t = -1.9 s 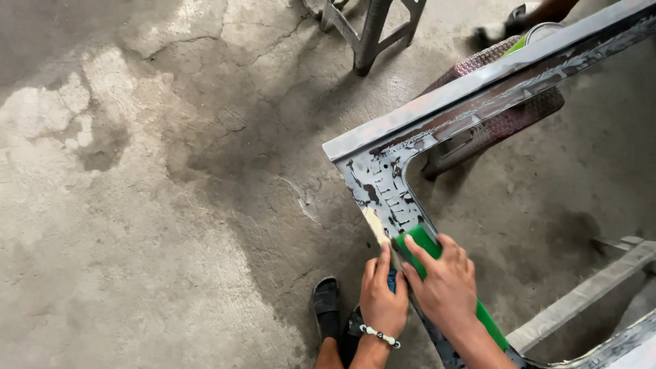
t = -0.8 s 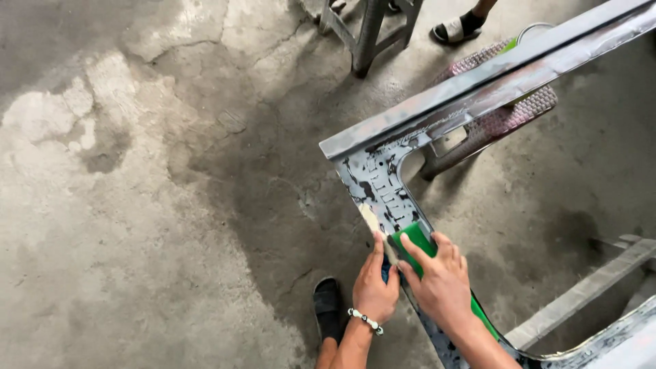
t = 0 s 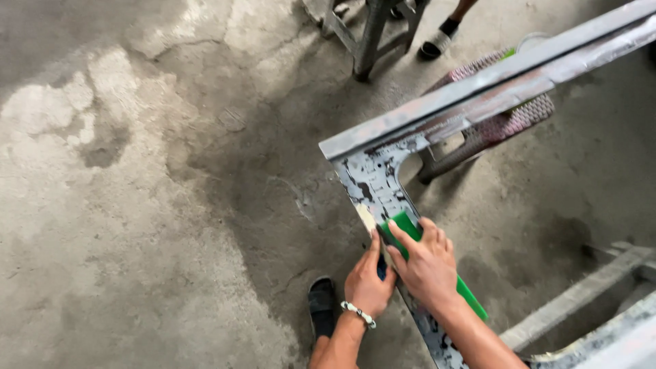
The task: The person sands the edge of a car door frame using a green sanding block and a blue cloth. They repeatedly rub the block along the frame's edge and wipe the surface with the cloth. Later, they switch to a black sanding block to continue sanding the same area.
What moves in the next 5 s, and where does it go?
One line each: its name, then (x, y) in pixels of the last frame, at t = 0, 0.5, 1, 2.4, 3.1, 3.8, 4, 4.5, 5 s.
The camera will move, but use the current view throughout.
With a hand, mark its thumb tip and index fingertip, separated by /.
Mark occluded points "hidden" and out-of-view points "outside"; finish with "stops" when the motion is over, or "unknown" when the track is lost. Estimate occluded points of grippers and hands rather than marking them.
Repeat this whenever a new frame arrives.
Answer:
green sanding block: (434, 269) (442, 280) (442, 279) (440, 282) (429, 276) (391, 218) (389, 213) (366, 182) (384, 167)
blue cloth: (381, 266) (376, 253) (370, 239) (368, 239) (368, 279) (398, 229) (381, 210) (367, 176) (365, 170)
left hand: (393, 267)/(373, 227) (392, 262)/(385, 226) (384, 244)/(382, 233) (378, 237)/(375, 223) (366, 266)/(354, 257) (413, 210)/(404, 216) (404, 215)/(379, 192) (380, 169)/(375, 161) (375, 165)/(373, 159)
right hand: (392, 250)/(394, 223) (405, 266)/(412, 239) (406, 266)/(416, 240) (401, 267)/(411, 240) (387, 257)/(393, 231) (352, 208)/(357, 179) (357, 195)/(363, 168) (333, 172)/(339, 148) (357, 149)/(370, 126)

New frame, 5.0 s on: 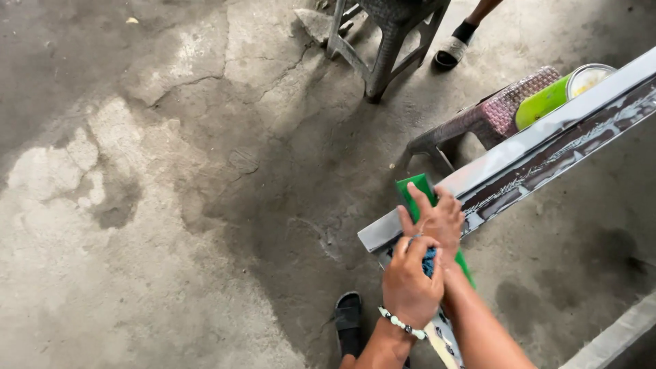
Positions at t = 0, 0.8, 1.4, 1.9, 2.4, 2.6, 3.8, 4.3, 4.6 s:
green sanding block: (437, 232) (472, 204) (419, 237) (472, 199) (451, 209) (451, 219) (493, 281) (465, 301) (469, 302)
blue cloth: (427, 260) (416, 276) (394, 290) (404, 297) (417, 286) (417, 286) (438, 265) (415, 262) (423, 252)
black sandpaper sheet: hidden hidden hidden hidden hidden hidden (470, 230) (431, 261) hidden
left hand: (440, 255)/(435, 246) (435, 270)/(419, 247) (407, 294)/(377, 270) (411, 289)/(393, 274) (426, 285)/(408, 265) (425, 286)/(406, 267) (450, 270)/(423, 230) (426, 262)/(385, 227) (446, 243)/(409, 204)
right hand: (402, 209)/(415, 183) (430, 184)/(442, 165) (377, 238)/(374, 211) (446, 171)/(461, 148) (418, 196)/(426, 172) (409, 208)/(414, 183) (466, 240)/(478, 216) (433, 277)/(446, 249) (435, 277)/(449, 247)

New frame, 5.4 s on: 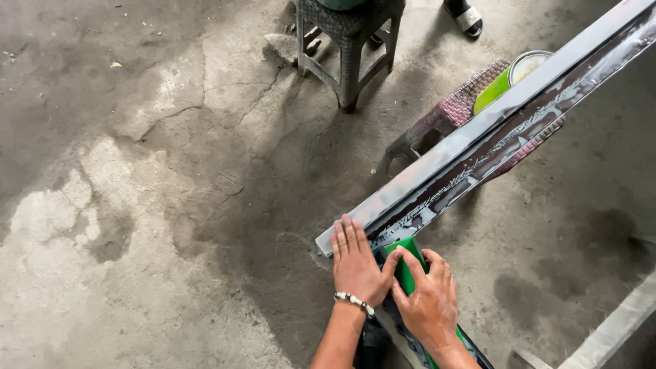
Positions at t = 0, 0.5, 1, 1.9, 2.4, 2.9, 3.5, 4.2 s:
green sanding block: (425, 302) (425, 304) (427, 306) (409, 307) (406, 225) (361, 235) (406, 335) (397, 332)
blue cloth: (378, 256) (374, 259) (375, 258) (339, 279) (301, 266) (347, 269) (395, 313) outside
left hand: (399, 250)/(351, 221) (389, 254)/(336, 234) (395, 256)/(360, 218) (351, 283)/(331, 269) (312, 265)/(303, 247) (367, 268)/(357, 260) (414, 313)/(402, 297) outside/(433, 365)
right hand: (394, 279)/(403, 247) (392, 281)/(405, 246) (391, 282)/(402, 247) (376, 287)/(389, 259) (375, 200)/(388, 180) (329, 212)/(342, 189) (373, 318)/(383, 287) (360, 311)/(362, 278)

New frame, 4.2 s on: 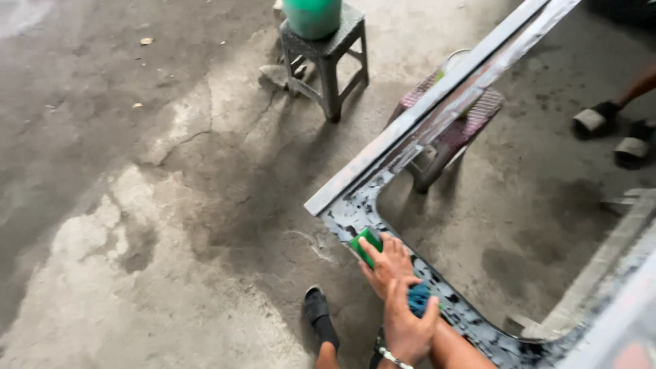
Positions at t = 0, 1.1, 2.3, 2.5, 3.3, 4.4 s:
green sanding block: (395, 279) outside hidden hidden hidden hidden
blue cloth: (418, 299) (444, 280) outside outside hidden outside
black sandpaper sheet: hidden hidden outside outside (562, 350) (551, 355)
left hand: (435, 300)/(418, 285) (452, 274)/(436, 266) outside/(459, 365) outside/(479, 363) (549, 352)/(549, 348) (522, 346)/(530, 347)
right hand: (362, 266)/(361, 237) (424, 286)/(432, 259) outside/(525, 368) outside/(559, 364) outside/(591, 346) (578, 368)/(574, 350)

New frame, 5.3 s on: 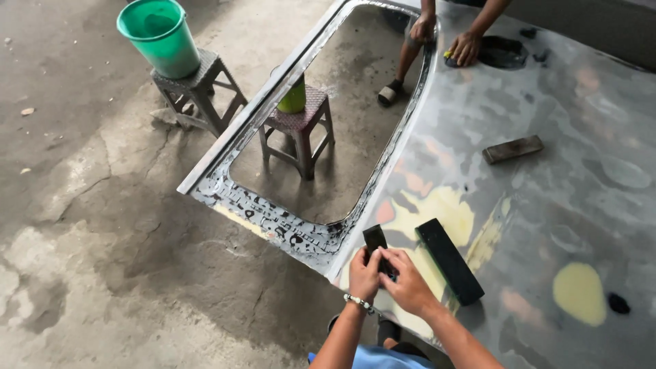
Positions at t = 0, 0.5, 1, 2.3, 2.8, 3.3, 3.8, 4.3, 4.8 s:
blue cloth: (391, 275) (386, 272) (449, 246) (469, 242) (469, 242) (422, 247) (377, 252) stops
black sandpaper sheet: (378, 249) (358, 263) (360, 252) (420, 259) (428, 254) (444, 217) (409, 250) (412, 194) (390, 224)
left hand: (378, 250)/(380, 248) (354, 262)/(339, 249) (359, 256)/(355, 252) (410, 262)/(413, 257) (420, 256)/(421, 252) (474, 255)/(451, 222) (382, 256)/(368, 236) (385, 258)/(367, 244) (383, 258)/(365, 243)
right hand: (381, 277)/(382, 252) (378, 286)/(376, 249) (442, 253)/(454, 237) (423, 268)/(410, 247) (426, 257)/(413, 241) (448, 223)/(437, 209) (419, 262)/(395, 244) (402, 206)/(398, 186) (394, 238)/(377, 224)

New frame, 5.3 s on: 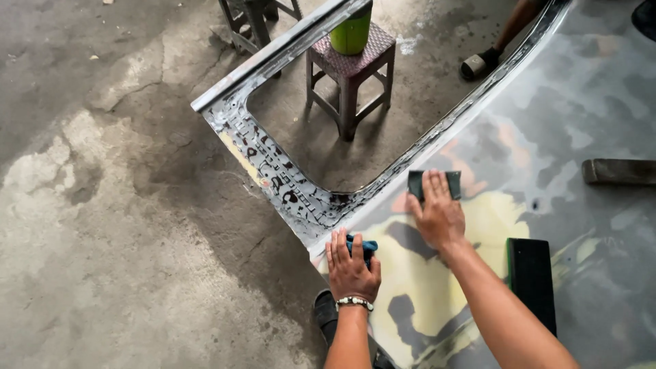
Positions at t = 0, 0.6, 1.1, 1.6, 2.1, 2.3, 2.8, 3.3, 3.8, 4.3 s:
black sandpaper sheet: (435, 186) (417, 238) (414, 247) (404, 267) (406, 269) (407, 270) (414, 264) (444, 213) (401, 242) (428, 195)
left hand: (373, 256)/(358, 233) (376, 256)/(360, 231) (375, 256)/(359, 231) (382, 259)/(381, 240) (392, 254)/(392, 252) (394, 257)/(396, 260) (388, 258)/(380, 247) (379, 249)/(364, 230) stops
right hand: (410, 196)/(428, 171) (432, 244)/(415, 220) (412, 262)/(409, 241) (404, 256)/(397, 255) (413, 264)/(404, 266) (415, 263)/(404, 262) (420, 262)/(410, 252) (429, 230)/(429, 203) (402, 249)/(396, 221) (414, 205)/(416, 179)

